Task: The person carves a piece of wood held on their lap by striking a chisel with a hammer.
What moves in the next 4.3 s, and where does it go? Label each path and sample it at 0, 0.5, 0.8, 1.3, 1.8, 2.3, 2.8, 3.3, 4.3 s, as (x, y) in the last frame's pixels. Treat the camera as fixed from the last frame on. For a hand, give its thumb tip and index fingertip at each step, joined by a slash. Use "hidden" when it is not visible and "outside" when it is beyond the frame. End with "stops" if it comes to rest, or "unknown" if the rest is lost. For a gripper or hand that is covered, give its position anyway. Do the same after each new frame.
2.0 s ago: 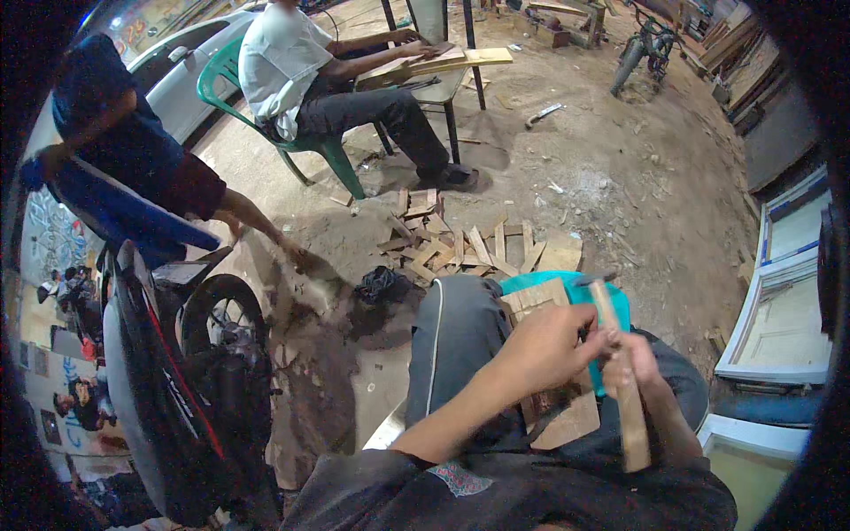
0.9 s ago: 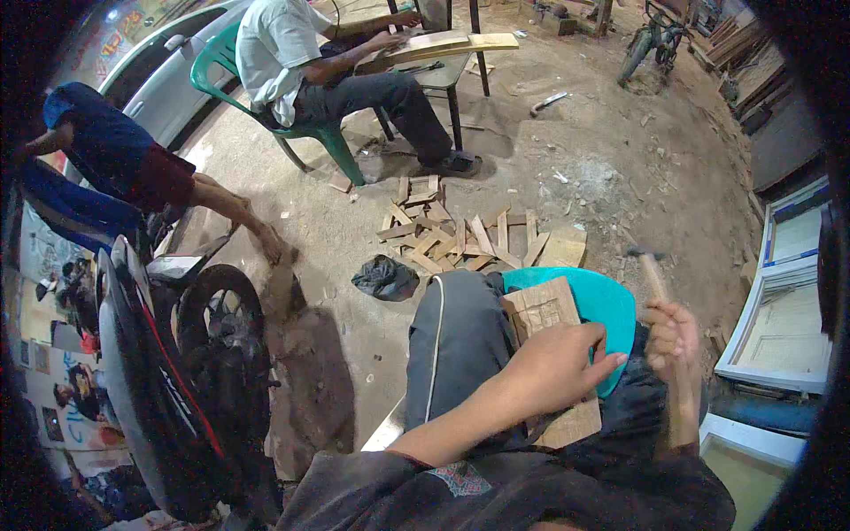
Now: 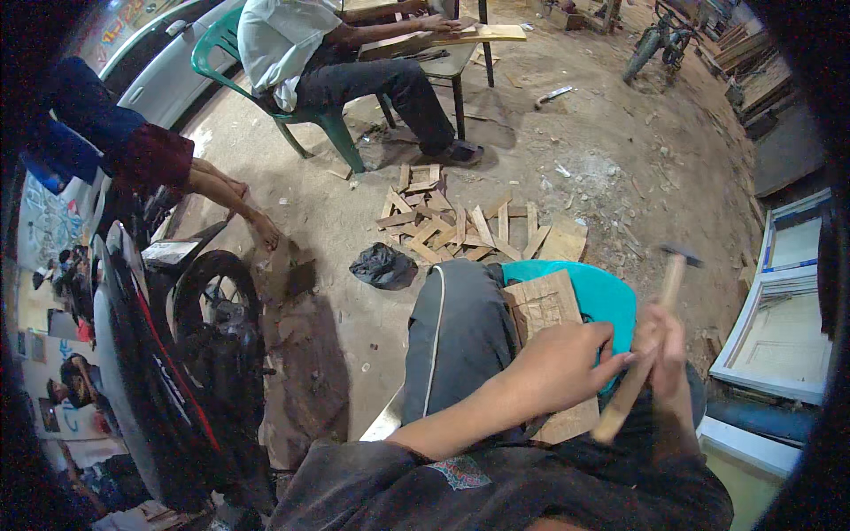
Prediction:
hammer with wooden handle: (657, 325) (694, 314) (641, 327) (626, 326) (625, 334) (638, 327) (666, 314) (658, 316) (581, 215)
right hand: (655, 306)/(650, 305) (703, 286)/(695, 280) (636, 314)/(627, 312) (633, 322)/(616, 328) (628, 333)/(614, 328) (633, 327)/(623, 325) (648, 311)/(644, 303) (650, 301)/(644, 296) (568, 238)/(569, 238)

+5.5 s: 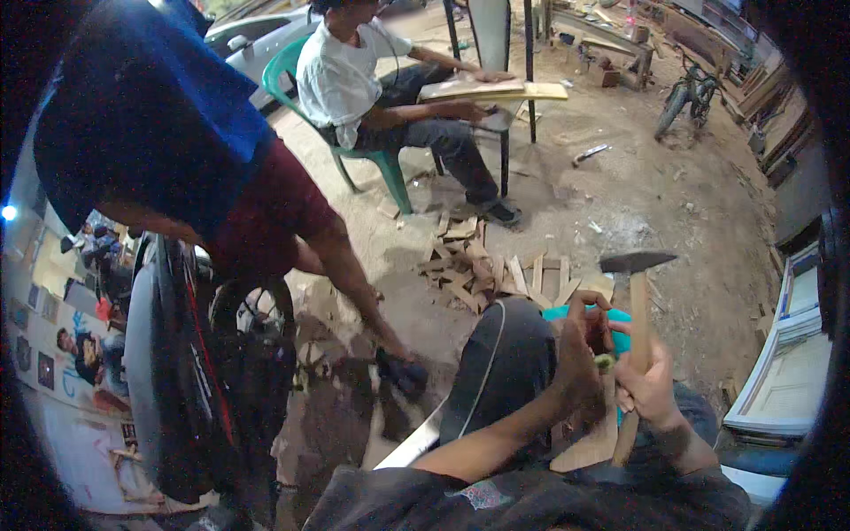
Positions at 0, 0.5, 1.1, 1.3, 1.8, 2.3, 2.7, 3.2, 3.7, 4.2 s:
hammer with wooden handle: (640, 339) (633, 315) (697, 359) (694, 364) (755, 340) (757, 368) (721, 365) (742, 376) (758, 367) (759, 387)
chisel with yellow-green handle: (603, 362) (609, 355) (613, 356) (616, 357) (614, 360) (616, 369) (629, 367) (640, 360) (639, 360) (635, 365)
left hand: (584, 310)/(604, 307) (617, 322)/(624, 309) (624, 369)/(616, 361) (625, 373)/(614, 366) (614, 377)/(608, 367) (610, 384)/(608, 374) (609, 377)/(611, 371) (616, 368)/(621, 366) (617, 367)/(622, 364) (616, 378)/(612, 370)
right hand: (621, 361)/(621, 345) (608, 360)/(615, 332) (683, 362)/(683, 347) (689, 368)/(691, 364) (737, 345)/(727, 333) (731, 368)/(727, 367) (713, 367)/(712, 363) (744, 357)/(744, 352) (763, 349)/(757, 348) (753, 378)/(753, 367)

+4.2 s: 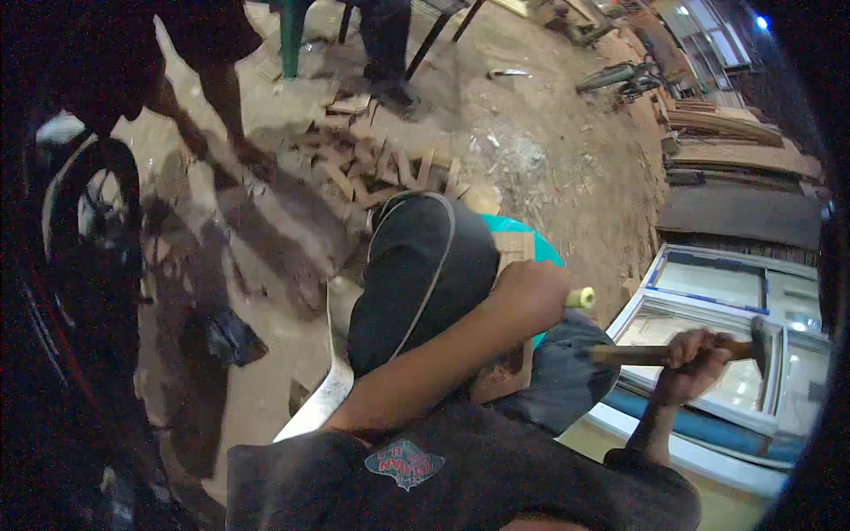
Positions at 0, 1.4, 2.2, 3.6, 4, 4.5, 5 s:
hammer with wooden handle: (697, 353) (695, 320) (618, 314) (676, 339) (672, 344) (691, 331) (681, 324)
chisel with yellow-green handle: (575, 299) (539, 283) (541, 293) (550, 291) (545, 291) (533, 298) (523, 292)
left hand: (554, 308)/(547, 298) (543, 304)/(528, 289) (560, 308)/(541, 303) (559, 309)/(544, 299) (555, 308)/(543, 299) (549, 311)/(535, 304) (542, 305)/(533, 300)
right hand: (694, 344)/(691, 335) (676, 323)/(663, 314) (620, 311)/(609, 303) (653, 333)/(644, 328) (685, 353)/(652, 344) (691, 318)/(663, 313) (671, 325)/(657, 311)

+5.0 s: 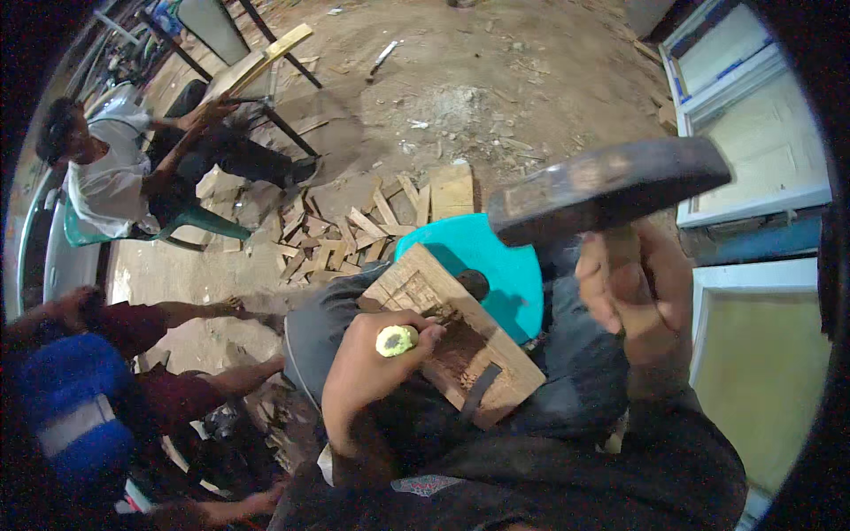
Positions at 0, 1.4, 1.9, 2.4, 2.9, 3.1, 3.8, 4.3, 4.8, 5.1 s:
hammer with wooden handle: (622, 246) (617, 264) (532, 172) (498, 203) (550, 207) (575, 213) (508, 286) (530, 284) (540, 289) (578, 287)
chisel with yellow-green handle: (397, 341) (393, 243) (405, 231) (417, 219) (429, 240) (440, 247) (441, 296) (446, 293) (449, 304) (452, 298)
left hand: (432, 334)/(429, 331) (408, 286)/(403, 293) (417, 223)/(412, 235) (442, 222)/(429, 236) (467, 239)/(456, 257) (469, 254)/(459, 254) (466, 299)/(462, 281) (471, 306)/(465, 298) stops
right hand: (569, 288)/(554, 259) (606, 330)/(592, 283) (534, 189)/(529, 162) (491, 190)/(483, 183) (544, 174)/(534, 173) (557, 180)/(545, 175) (494, 299)/(491, 279) (530, 306)/(536, 281) (528, 308)/(534, 280) (541, 313)/(546, 275)

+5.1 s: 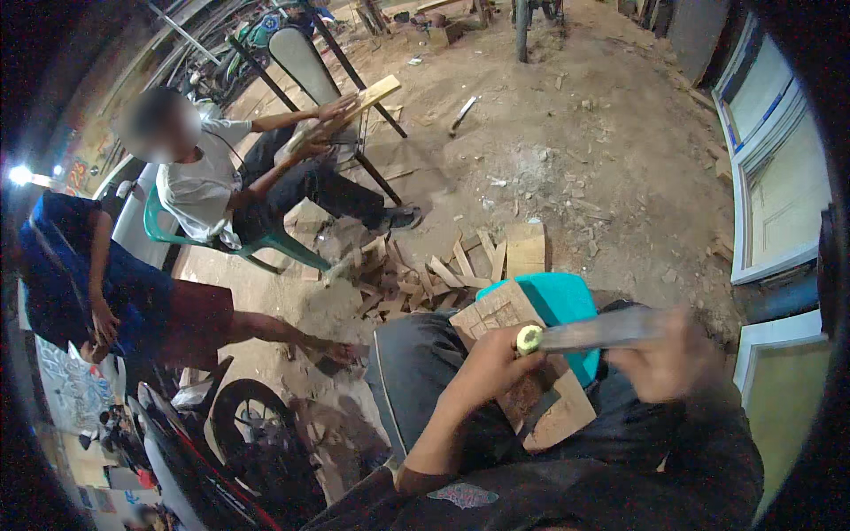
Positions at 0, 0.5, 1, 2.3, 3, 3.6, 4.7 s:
hammer with wooden handle: (631, 335) (645, 304) (581, 357) (599, 342) (572, 349) (618, 308) (580, 302)
chisel with yellow-green handle: (529, 341) (522, 342) (526, 337) (532, 341) (519, 347) (523, 339) (550, 335)
right hand: (601, 354)/(607, 325) (646, 327)/(643, 295) (592, 377)/(591, 340) (621, 369)/(620, 340) (594, 378)/(594, 349) (601, 351)/(603, 329) (568, 345)/(573, 304)

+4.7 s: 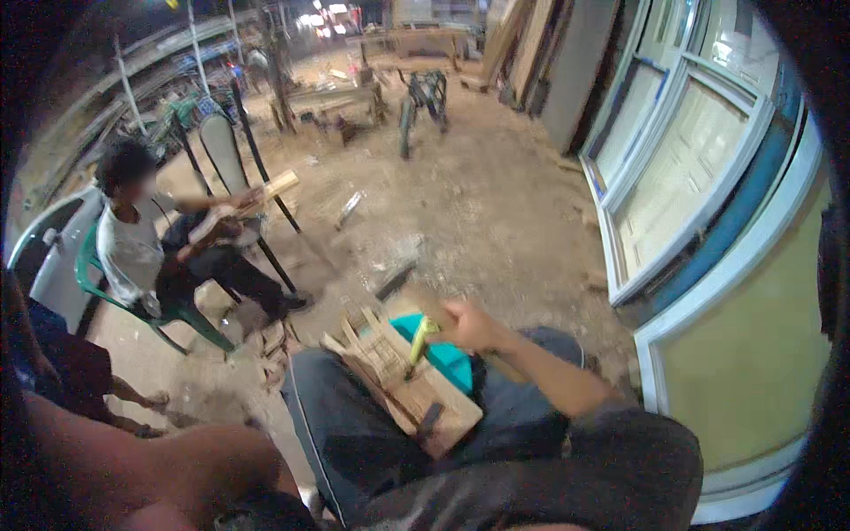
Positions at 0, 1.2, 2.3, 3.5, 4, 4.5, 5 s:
hammer with wooden handle: (436, 313) (444, 322) (459, 332) (445, 291) (511, 281) (517, 288) (523, 284)
chisel with yellow-green handle: (418, 342) (421, 335) (429, 357) (405, 334) (412, 335) (409, 336) (415, 333)
left hand: (181, 305)/(166, 257) (429, 350)/(420, 339) unknown
right hand: (432, 343)/(433, 320) (426, 334)/(431, 318) (445, 353)/(447, 331) (438, 309)/(436, 292) (495, 290)/(494, 289) (506, 293)/(501, 290) (522, 287)/(512, 276)

